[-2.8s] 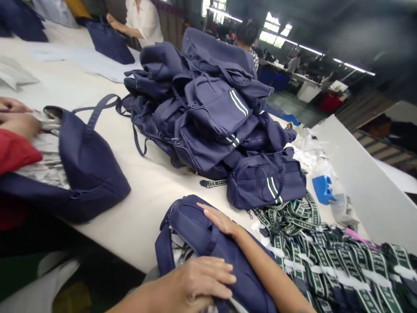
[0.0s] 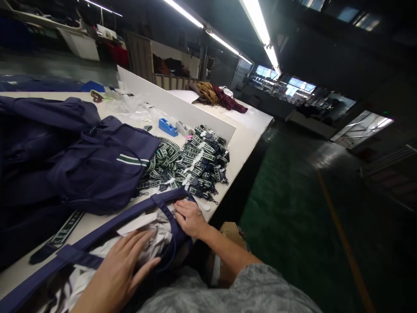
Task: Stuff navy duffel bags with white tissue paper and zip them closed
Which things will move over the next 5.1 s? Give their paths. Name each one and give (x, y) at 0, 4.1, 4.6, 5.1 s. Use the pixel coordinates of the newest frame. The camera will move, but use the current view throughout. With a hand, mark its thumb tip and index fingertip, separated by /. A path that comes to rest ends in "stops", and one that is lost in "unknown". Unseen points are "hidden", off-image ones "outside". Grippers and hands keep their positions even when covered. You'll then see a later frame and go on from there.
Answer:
navy duffel bag stuffed with tissue paper: (114, 256) hidden hidden outside

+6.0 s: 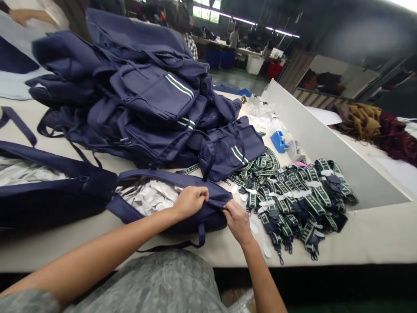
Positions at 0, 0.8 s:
navy duffel bag stuffed with tissue paper: (169, 203) (176, 210)
left hand: (200, 196)/(205, 201) (145, 207)/(147, 190)
right hand: (224, 208)/(222, 212) (159, 213)/(156, 202)

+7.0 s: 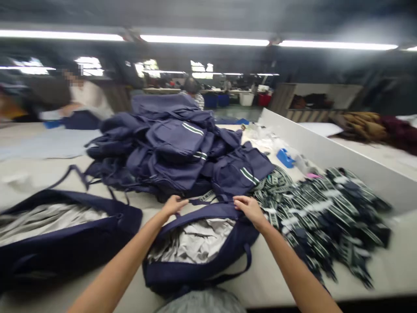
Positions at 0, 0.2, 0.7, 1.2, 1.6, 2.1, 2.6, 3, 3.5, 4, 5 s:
navy duffel bag stuffed with tissue paper: (199, 245) (201, 240) (199, 236) (195, 239) (196, 239) (194, 243) (192, 244) (191, 248) (185, 243) (190, 241) (187, 238)
left hand: (189, 201)/(184, 202) (202, 199)/(198, 198) (221, 240)/(222, 233) (222, 242)/(220, 243) (215, 235)/(207, 207) (210, 236)/(208, 208) (210, 239)/(208, 214) (203, 247)/(208, 220) (218, 246)/(222, 248) (224, 235)/(225, 239) (177, 231)/(177, 234)
right hand: (235, 201)/(234, 199) (244, 209)/(245, 212) (232, 216)/(235, 206) (236, 216)/(238, 216) (237, 214)/(240, 219) (239, 216)/(242, 220) (230, 217)/(233, 221) (228, 234)/(230, 243) (220, 243)/(221, 252) (225, 260)/(231, 229) (197, 245)/(202, 243)

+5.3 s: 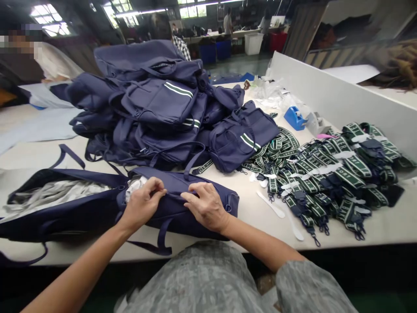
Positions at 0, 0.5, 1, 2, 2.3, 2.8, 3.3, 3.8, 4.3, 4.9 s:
navy duffel bag stuffed with tissue paper: (176, 203) (186, 194) (187, 199) (217, 199) (214, 205) (218, 215) (215, 213) (212, 214) (207, 211) (204, 215)
left hand: (166, 191)/(163, 191) (189, 185)/(190, 186) (179, 189)/(180, 191) (205, 184)/(206, 173) (203, 181)/(207, 174) (221, 206)/(221, 210) (230, 214)/(227, 217) (227, 213)/(231, 215) (226, 208)/(229, 211) (223, 206)/(225, 209)
right hand: (184, 204)/(183, 198) (196, 197)/(200, 193) (198, 198)/(199, 195) (236, 198)/(241, 188) (217, 200)/(227, 191) (237, 202)/(240, 193) (250, 196)/(259, 186) (257, 191)/(255, 185) (245, 184)/(247, 183) (252, 186)/(255, 184)

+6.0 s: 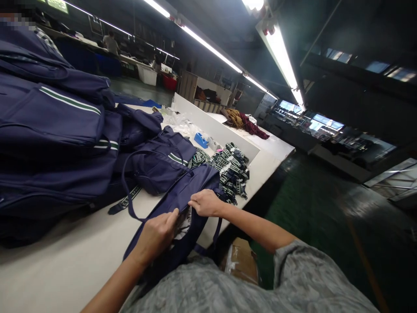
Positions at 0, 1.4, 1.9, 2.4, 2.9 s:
navy duffel bag stuffed with tissue paper: (176, 222) (169, 223) (171, 220) (168, 226) (163, 230)
left hand: (170, 222)/(179, 214) (173, 219)/(174, 224) (149, 235)/(149, 245) (97, 296)/(99, 307) (82, 304)/(92, 309)
right hand: (189, 205)/(195, 208) (184, 217)/(179, 205) (183, 219)/(181, 203) (184, 223)/(183, 206) (181, 222)/(181, 205)

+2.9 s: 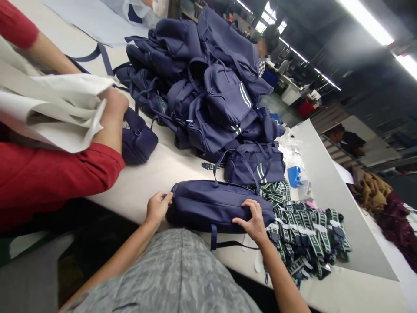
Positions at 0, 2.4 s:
navy duffel bag stuffed with tissue paper: (220, 207) (238, 217)
left hand: (173, 192)/(171, 199) (244, 205)/(249, 194)
right hand: (233, 219)/(243, 207) (260, 201)/(263, 195)

